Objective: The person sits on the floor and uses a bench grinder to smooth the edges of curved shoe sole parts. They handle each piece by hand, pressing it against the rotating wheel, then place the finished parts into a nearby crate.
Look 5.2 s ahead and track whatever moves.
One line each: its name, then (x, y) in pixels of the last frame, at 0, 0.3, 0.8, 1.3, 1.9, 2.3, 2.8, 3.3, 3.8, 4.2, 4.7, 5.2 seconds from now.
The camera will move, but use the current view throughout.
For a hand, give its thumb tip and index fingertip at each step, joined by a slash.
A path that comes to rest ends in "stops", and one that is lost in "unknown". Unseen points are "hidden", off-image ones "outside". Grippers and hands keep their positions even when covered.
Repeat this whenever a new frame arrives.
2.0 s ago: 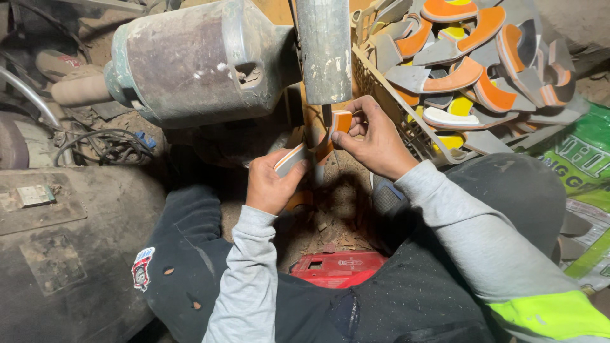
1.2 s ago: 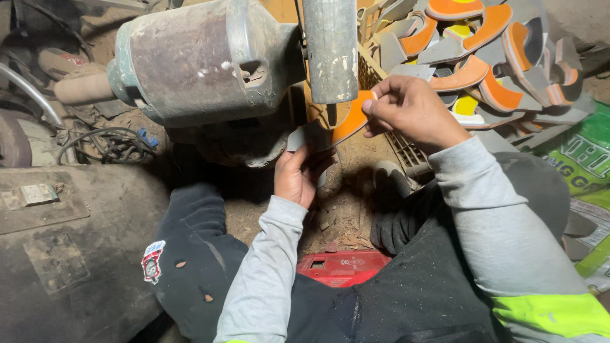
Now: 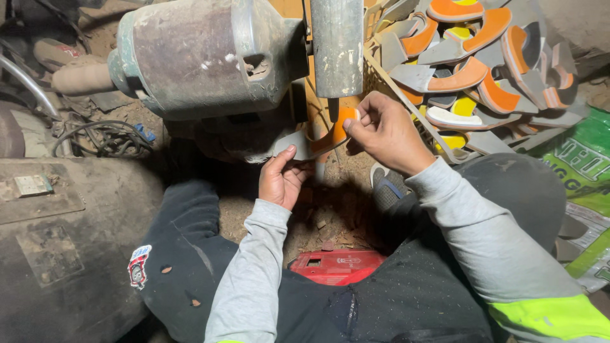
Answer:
curved orange and gray sole piece: (326, 140) (304, 157) (301, 175) (312, 190) (325, 204) (347, 232) (576, 234) (557, 212) (535, 183) stops
curved orange and gray sole piece: (295, 201) (295, 201) (295, 201) (295, 201) (295, 201) (295, 201) (295, 201) (295, 201) (300, 199) (314, 209) (368, 129) (368, 122)
left hand: (290, 148)/(296, 142) (276, 148)/(276, 137) (273, 166)/(274, 133) (322, 226)/(300, 156) (344, 246)/(339, 174) (362, 267)/(393, 226) (326, 191)/(325, 181) (325, 203)/(317, 187) (310, 197)/(293, 184) (327, 204)/(314, 185) (382, 167)/(371, 127) (390, 160)/(384, 144)
right hand: (347, 122)/(358, 120) (341, 178)/(350, 165) (335, 225)/(342, 203) (356, 262)/(363, 250) (382, 270)/(392, 258) (368, 276)/(363, 249) (563, 240)/(566, 241) (549, 234)/(585, 215) (444, 83)/(449, 67) (372, 124)/(377, 110) (368, 115)/(381, 107) (366, 84)/(353, 84)

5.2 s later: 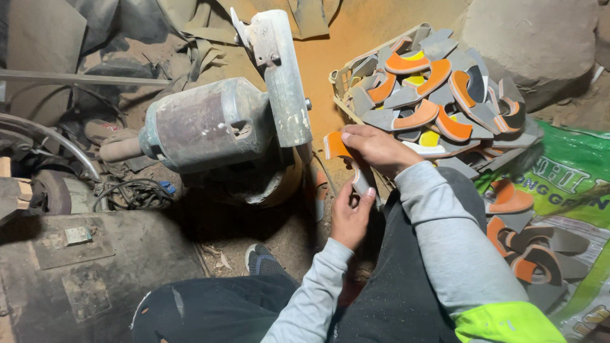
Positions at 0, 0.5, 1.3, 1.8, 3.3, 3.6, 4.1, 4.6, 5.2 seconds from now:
curved orange and gray sole piece: (351, 162) (340, 161) (336, 162) (338, 164) (336, 153) (336, 151) (336, 150) (330, 149) (326, 166)
left hand: (371, 192)/(366, 179) (361, 174)/(360, 184) (362, 183)/(364, 187) (365, 185)/(366, 191) (352, 128)/(371, 110) (356, 127)/(374, 107) (373, 131)/(373, 113) (375, 171)/(378, 157) (350, 184)/(356, 173)
right hand: (339, 134)/(331, 134) (319, 125)/(328, 131) (320, 130)/(327, 138) (321, 135)/(327, 138) (330, 157)/(328, 139) (329, 157)/(327, 138) (326, 154)/(326, 137) (329, 146)/(327, 135) (327, 148)/(325, 134)

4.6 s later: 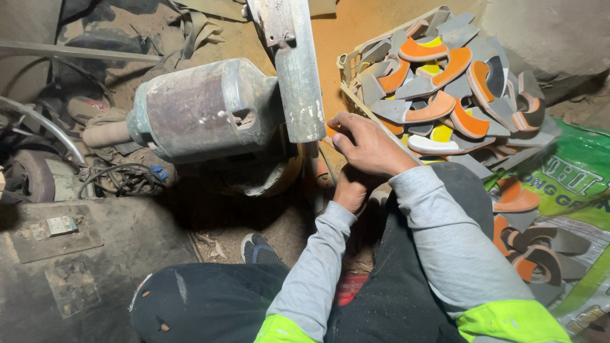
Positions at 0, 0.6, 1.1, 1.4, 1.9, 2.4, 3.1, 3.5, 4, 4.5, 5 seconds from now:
curved orange and gray sole piece: (335, 140) (331, 157) (330, 158) (331, 158) (329, 156) (332, 159) (361, 172) (353, 175) (338, 139) (337, 138) (338, 134)
left hand: (383, 165)/(386, 150) (356, 178)/(361, 166) (341, 170)/(352, 159) (335, 168)/(342, 156) (329, 160)/(343, 163) (350, 178)/(358, 172) (379, 202)/(362, 196) (375, 197)/(377, 179) (381, 146)/(395, 142) (380, 141)/(396, 133) (376, 149)/(391, 140)
right hand: (336, 137)/(334, 125) (333, 139)/(331, 124) (327, 130)/(328, 119) (329, 127)/(329, 116) (326, 121)/(328, 112) (333, 140)/(330, 122) (357, 156)/(351, 155) (355, 151)/(364, 134) (344, 157)/(347, 140) (345, 148)/(348, 138) (340, 144)/(344, 134)

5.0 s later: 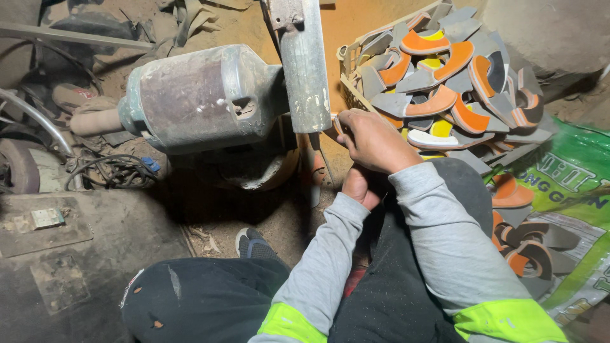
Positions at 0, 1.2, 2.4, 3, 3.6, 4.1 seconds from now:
curved orange and gray sole piece: (337, 127) (328, 140) (338, 145) (326, 193) (315, 191) (337, 184)
left hand: (376, 143)/(391, 134) (339, 163)/(341, 153) (375, 173)/(379, 161) (308, 222)/(303, 213) (303, 214)/(295, 196) (326, 210)/(343, 214)
right hand: (340, 137)/(344, 127) (328, 109)/(336, 114) (330, 136)/(343, 133) (363, 205)/(363, 197) (354, 202)/(351, 206) (344, 169)/(359, 172)

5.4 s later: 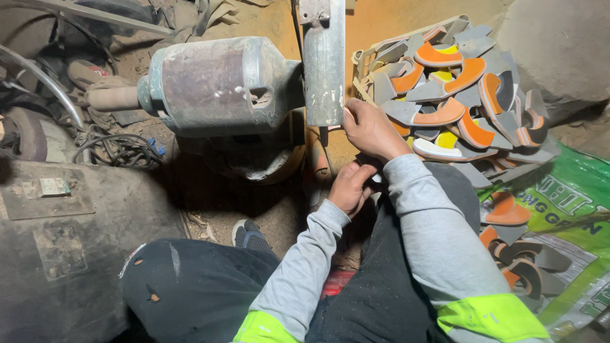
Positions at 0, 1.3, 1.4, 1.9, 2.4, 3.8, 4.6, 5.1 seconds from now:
curved orange and gray sole piece: (360, 158) (363, 163) (363, 164) (337, 175) (349, 180) (356, 179) (355, 174) (354, 163)
left hand: (376, 162)/(379, 169) (374, 170)/(379, 180) (375, 174)/(381, 182) (333, 204)/(325, 199) (341, 206)/(338, 204) (346, 203)/(329, 172) (352, 205)/(365, 193) (360, 195)/(346, 163)
right hand: (342, 109)/(343, 111) (346, 113)/(347, 114) (344, 117)/(343, 114) (351, 160)/(339, 155) (353, 165)/(351, 147) (367, 159)/(377, 160) (370, 162)/(367, 160) (362, 169)/(361, 143)

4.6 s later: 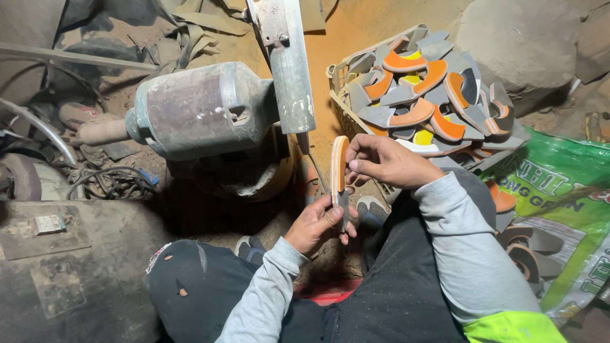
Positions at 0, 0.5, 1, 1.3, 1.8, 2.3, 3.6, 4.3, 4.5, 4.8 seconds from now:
curved orange and gray sole piece: (339, 179) (338, 169) (330, 153) (328, 151) (327, 148) (322, 157) (323, 148) (327, 166) (326, 162) (326, 151)
left hand: (340, 208)/(352, 197) (350, 200)/(333, 171) (371, 162)/(364, 153) (372, 161)/(368, 151) (367, 173)/(370, 163) (339, 179)/(342, 165) (347, 185)/(352, 172) (334, 187)/(351, 191) (324, 177)/(342, 179) (317, 162)/(330, 158)
right hand: (351, 165)/(349, 164) (345, 173)/(341, 149) (332, 161)/(319, 134) (333, 160)/(320, 133) (329, 152)/(321, 126) (320, 135)/(322, 124) (329, 142)/(324, 123) (325, 148)/(328, 131) (320, 139)/(328, 119) (319, 125)/(333, 104)

